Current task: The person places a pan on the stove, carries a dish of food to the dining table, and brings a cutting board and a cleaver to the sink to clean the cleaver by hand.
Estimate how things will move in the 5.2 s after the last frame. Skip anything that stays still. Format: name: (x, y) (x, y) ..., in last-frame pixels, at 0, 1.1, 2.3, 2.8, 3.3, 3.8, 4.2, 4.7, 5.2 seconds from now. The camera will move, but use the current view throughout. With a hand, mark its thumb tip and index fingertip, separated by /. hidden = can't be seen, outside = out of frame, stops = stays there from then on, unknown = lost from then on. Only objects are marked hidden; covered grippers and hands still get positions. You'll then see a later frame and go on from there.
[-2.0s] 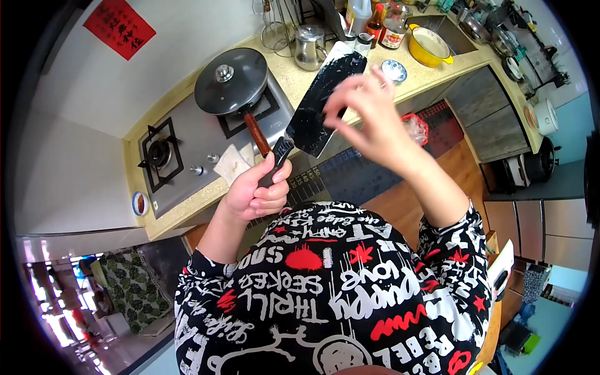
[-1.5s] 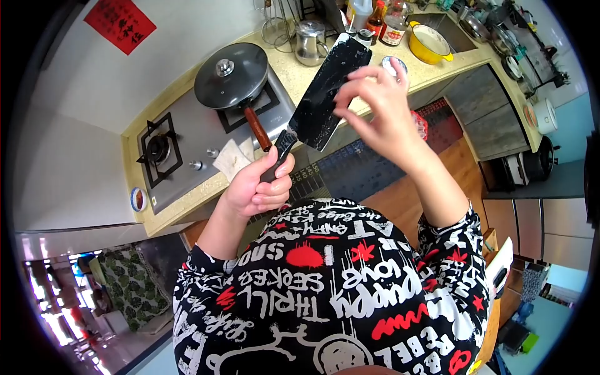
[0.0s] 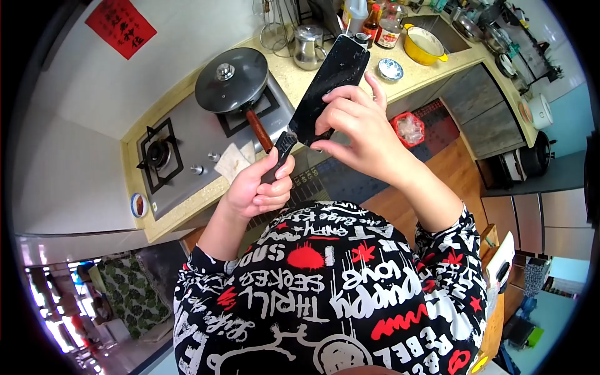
black cleaver: (322, 97) (321, 101) (325, 106) (318, 107) (320, 107) (318, 108) (317, 114) (316, 118) (314, 120)
left hand: (272, 145)/(276, 175) (268, 148)/(271, 179) (268, 152)/(270, 182) (262, 155)/(264, 184) (267, 152)/(269, 182) (262, 152)/(264, 182) (258, 156)/(260, 186) (255, 163)/(257, 192) (254, 163)/(257, 192)
right hand: (321, 142)/(329, 134) (343, 168)/(331, 99) (347, 116)/(358, 93) (355, 97)/(369, 73) (328, 136)/(335, 111) (361, 81)/(380, 57) (357, 83)/(376, 59) (352, 97)/(369, 68) (363, 83)/(381, 64)

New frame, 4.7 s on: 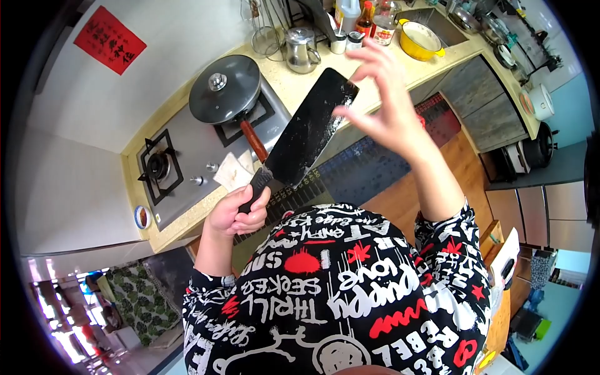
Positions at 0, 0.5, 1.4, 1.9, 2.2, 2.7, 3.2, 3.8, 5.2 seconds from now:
black cleaver: (305, 132) (304, 134) (299, 124) (300, 127) (298, 127) (296, 128) (300, 130) (296, 120) hidden
right hand: (340, 110)/(355, 79) (352, 94)/(369, 72) (327, 120)/(348, 82) (330, 110)/(349, 78) (328, 106)/(347, 78) (329, 110)/(343, 84) (333, 106)/(346, 85) (321, 224)/(289, 162) (339, 125)/(344, 101)

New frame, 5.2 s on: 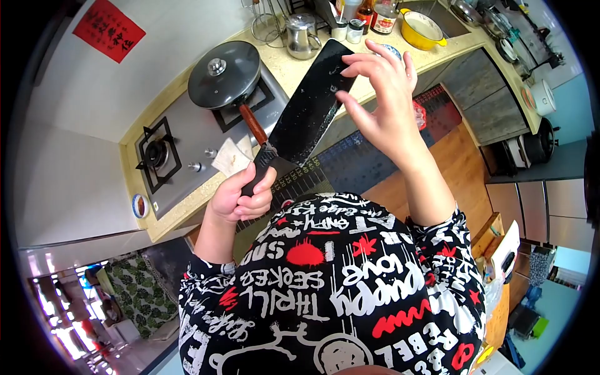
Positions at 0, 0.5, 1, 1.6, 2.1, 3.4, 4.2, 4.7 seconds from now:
black cleaver: hidden (307, 107) (304, 105) (310, 99) (320, 94) (302, 89) (272, 88) (237, 98)
right hand: (340, 100)/(346, 75) (338, 104)/(344, 78) (328, 120)/(334, 90) (333, 112)/(341, 83) (345, 103)/(357, 72) (320, 104)/(326, 78) (282, 130)/(281, 103) (262, 107)/(261, 83)

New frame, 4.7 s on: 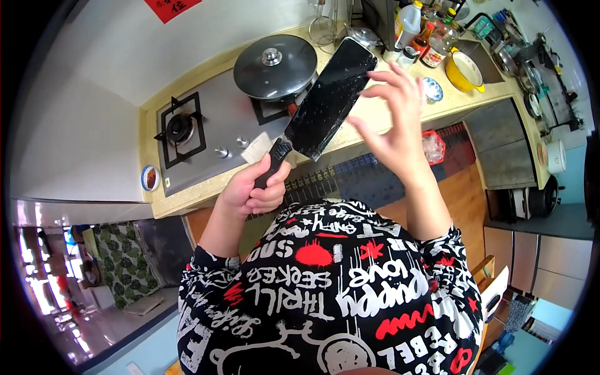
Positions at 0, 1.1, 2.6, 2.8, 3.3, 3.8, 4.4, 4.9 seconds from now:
black cleaver: (322, 104) (278, 113) (505, 184) (520, 180) (541, 141) (532, 96) (505, 70) (493, 65)
left hand: (265, 150)/(266, 183) (90, 140)/(66, 126) (478, 196)/(477, 189) (498, 190)/(499, 182) (533, 148)/(531, 141) (528, 112)/(527, 107) (509, 87)/(508, 85) (498, 79)/(495, 76)
right hand: (351, 123)/(361, 100) (263, 130)/(270, 153) (517, 185)/(514, 183) (525, 181)/(522, 179) (542, 143)/(542, 148) (532, 101)/(534, 101) (506, 75)/(504, 63) (497, 74)/(491, 63)

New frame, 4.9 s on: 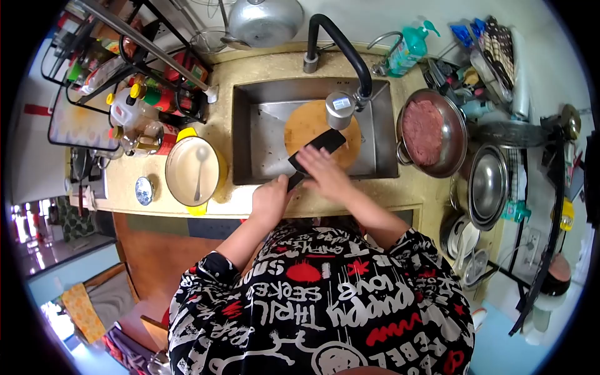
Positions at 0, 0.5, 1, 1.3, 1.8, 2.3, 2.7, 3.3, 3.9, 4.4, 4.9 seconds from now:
black cleaver: (313, 154) (314, 154) (310, 156) (308, 157) (305, 159) (304, 159) (302, 158) (300, 158) (298, 159) (324, 135) (337, 131)
left hand: (294, 192)/(281, 187) (300, 194)/(285, 192) (296, 198)/(283, 197) (294, 199)/(281, 199) (293, 201)/(280, 200) (291, 201)/(278, 200) (290, 200)/(276, 200) (289, 200)/(275, 200) (287, 199)/(273, 198) (310, 167)/(298, 165) (320, 161)/(308, 158)
right hand: (306, 178)/(303, 151) (304, 154)/(312, 152) (301, 161)/(309, 159) (298, 161)/(306, 159) (291, 167)/(302, 164) (290, 168)/(299, 164) (286, 167)/(296, 163) (287, 168)/(295, 164) (305, 157)/(305, 139) (323, 144)/(320, 131) (327, 147)/(319, 135)

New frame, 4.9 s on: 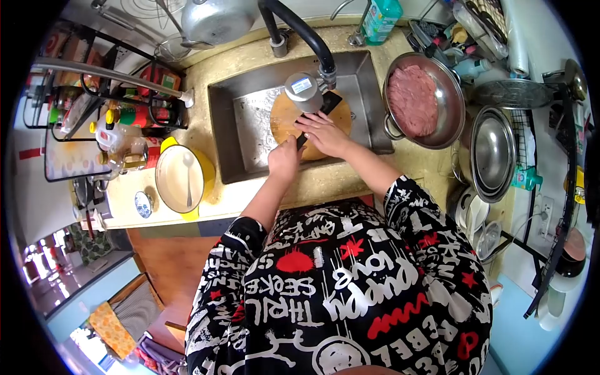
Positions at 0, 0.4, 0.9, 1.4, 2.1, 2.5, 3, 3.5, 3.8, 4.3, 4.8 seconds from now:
black cleaver: (318, 112) (321, 114) (318, 118) (320, 118) (317, 120) (309, 121) (299, 127) (320, 119) (315, 110) (297, 105) (313, 118)
left hand: (305, 147)/(291, 146) (310, 149)/(297, 147) (310, 151)/(297, 150) (313, 152)/(299, 151) (312, 151)/(298, 150) (304, 156)/(290, 156) (302, 157)/(289, 157) (317, 152)/(308, 153) (299, 148)/(300, 151) (293, 140)/(289, 132) (331, 146)/(337, 117)
right hand: (309, 131)/(299, 120) (309, 122)/(315, 116) (315, 120)/(321, 116) (315, 120)/(322, 115) (315, 112)/(330, 103) (305, 134)/(304, 120) (326, 110)/(331, 115) (317, 126)/(316, 127) (306, 94)/(305, 98) (313, 117)/(316, 115) (345, 139)/(349, 127)

